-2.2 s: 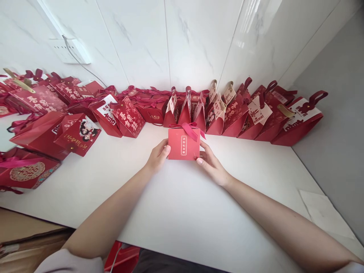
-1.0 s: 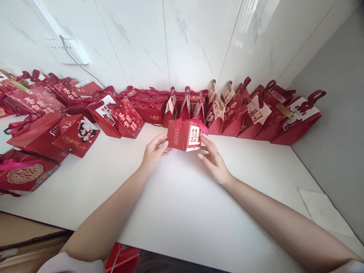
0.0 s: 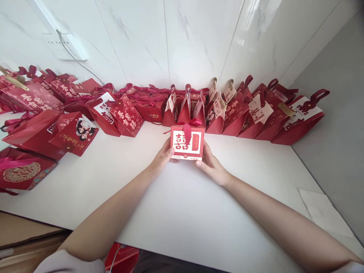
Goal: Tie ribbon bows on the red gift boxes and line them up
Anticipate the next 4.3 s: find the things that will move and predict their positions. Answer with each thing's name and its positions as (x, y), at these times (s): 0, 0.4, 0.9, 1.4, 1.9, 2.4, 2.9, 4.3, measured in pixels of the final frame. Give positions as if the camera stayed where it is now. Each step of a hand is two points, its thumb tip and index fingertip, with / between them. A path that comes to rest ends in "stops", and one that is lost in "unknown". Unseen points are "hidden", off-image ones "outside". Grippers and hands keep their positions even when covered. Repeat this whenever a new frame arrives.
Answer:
red gift box with white double-happiness label: (187, 143) (189, 140) (190, 141) (185, 135) (188, 141) (188, 141) (189, 140) (192, 143)
left hand: (174, 147)/(177, 136) (173, 146)/(177, 135) (175, 146)/(179, 137) (173, 144)/(176, 133) (176, 151)/(181, 138) (176, 151)/(182, 138) (170, 146)/(182, 146) (175, 145)/(179, 137)
right hand: (196, 162)/(199, 136) (199, 158)/(200, 135) (200, 157)/(200, 135) (203, 164)/(200, 141) (203, 157)/(198, 139) (203, 156)/(199, 139) (200, 158)/(202, 136) (209, 145)/(198, 139)

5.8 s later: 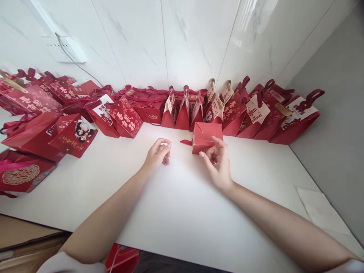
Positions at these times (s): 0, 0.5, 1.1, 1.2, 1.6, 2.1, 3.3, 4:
red gift box with white double-happiness label: (207, 138) (209, 139) (193, 147) (192, 147) (191, 143) (184, 143) (182, 145) (176, 161)
left hand: (172, 145)/(170, 145) (176, 147)/(176, 145) (171, 141)/(178, 146) (170, 142)/(176, 145) (180, 153)/(176, 156) (180, 152)/(172, 150) (168, 147)/(172, 146) (170, 145)/(170, 142)
right hand: (204, 153)/(213, 139) (224, 137)/(230, 131) (201, 154)/(209, 139) (199, 155)/(204, 141) (191, 172)/(183, 167) (189, 180)/(179, 178) (197, 157)/(197, 142) (201, 152)/(195, 144)

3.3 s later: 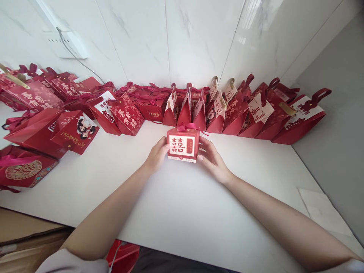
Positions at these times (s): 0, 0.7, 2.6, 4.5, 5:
red gift box with white double-happiness label: (183, 143) (177, 159) hidden hidden hidden
right hand: (199, 156)/(199, 140) (203, 150)/(196, 143) (202, 158)/(198, 161) (195, 160)/(194, 163) (194, 161)/(193, 165)

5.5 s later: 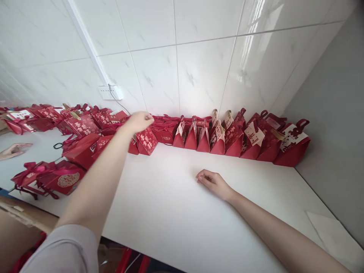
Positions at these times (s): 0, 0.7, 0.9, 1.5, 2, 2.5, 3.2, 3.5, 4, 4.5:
red gift box with gold emblem, bow and cord handle: (166, 133) (166, 130) (163, 122) (196, 166) (196, 168) (196, 168) (196, 168) (193, 173) (196, 170) (196, 165)
red triangular gift box with floral print: (146, 140) (146, 140) (146, 140) (146, 140) (148, 138) (164, 136) (171, 130) stops
red triangular gift box with white illustrated flap: (133, 144) (133, 144) (133, 144) (133, 144) (128, 135) (134, 136) stops
left hand: (153, 118)/(149, 118) (173, 134)/(158, 125) (169, 127)/(152, 115) (197, 173)/(187, 161) (149, 145)/(138, 142) (167, 145)/(159, 144) (169, 144)/(165, 137) (172, 152)/(180, 160) (181, 168)/(182, 152) unknown
right hand: (199, 177)/(197, 180) (199, 175)/(196, 179) (198, 174)/(196, 178) (197, 182)/(215, 152) (211, 165)/(216, 150) (211, 164)/(211, 152) (198, 182)/(213, 151) (203, 179)/(205, 154) (209, 168)/(208, 153) (199, 181)/(207, 153)

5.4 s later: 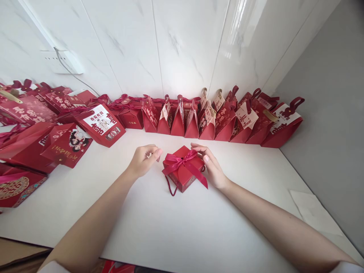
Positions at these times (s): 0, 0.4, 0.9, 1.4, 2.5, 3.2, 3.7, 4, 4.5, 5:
red gift box with gold emblem, bow and cord handle: (184, 168) (185, 168) (189, 166) (190, 166) (192, 172) (190, 180) (191, 183) (191, 183) (190, 184) (188, 183)
left hand: (161, 150)/(159, 162) (171, 167)/(163, 174) (176, 164)/(170, 173) (178, 165)/(174, 175) (176, 173)/(169, 184) (183, 172)/(179, 171) (191, 177)/(188, 177) (190, 178)/(187, 179) (190, 177)/(186, 178) (173, 158)/(173, 158)
right hand: (204, 156)/(193, 151) (198, 156)/(195, 165) (199, 155)/(203, 168) (198, 153)/(200, 167) (201, 151)/(206, 168) (198, 158)/(203, 176) (195, 159)/(203, 177) (200, 152)/(206, 174) (198, 158)/(200, 174) (215, 194)/(188, 153)

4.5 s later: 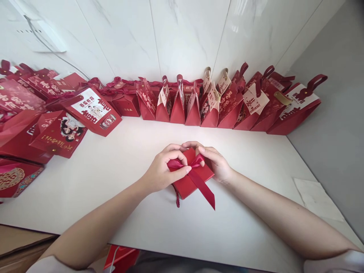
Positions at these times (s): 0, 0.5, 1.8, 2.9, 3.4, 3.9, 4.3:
red gift box with gold emblem, bow and cord handle: (190, 174) (188, 173) (182, 134) (184, 139) (182, 140) (182, 141) (183, 135)
left hand: (190, 167)/(186, 168) (171, 147)/(171, 147) (165, 141)/(173, 144) (178, 161)/(178, 139) (169, 143)/(177, 140) (170, 144)/(178, 137) (170, 144)/(170, 133)
right hand: (198, 147)/(201, 163) (216, 184)/(187, 142) (195, 148)/(192, 128) (198, 150)/(196, 129) (196, 156)/(194, 127) (195, 161)/(195, 127) (192, 155)/(201, 123)

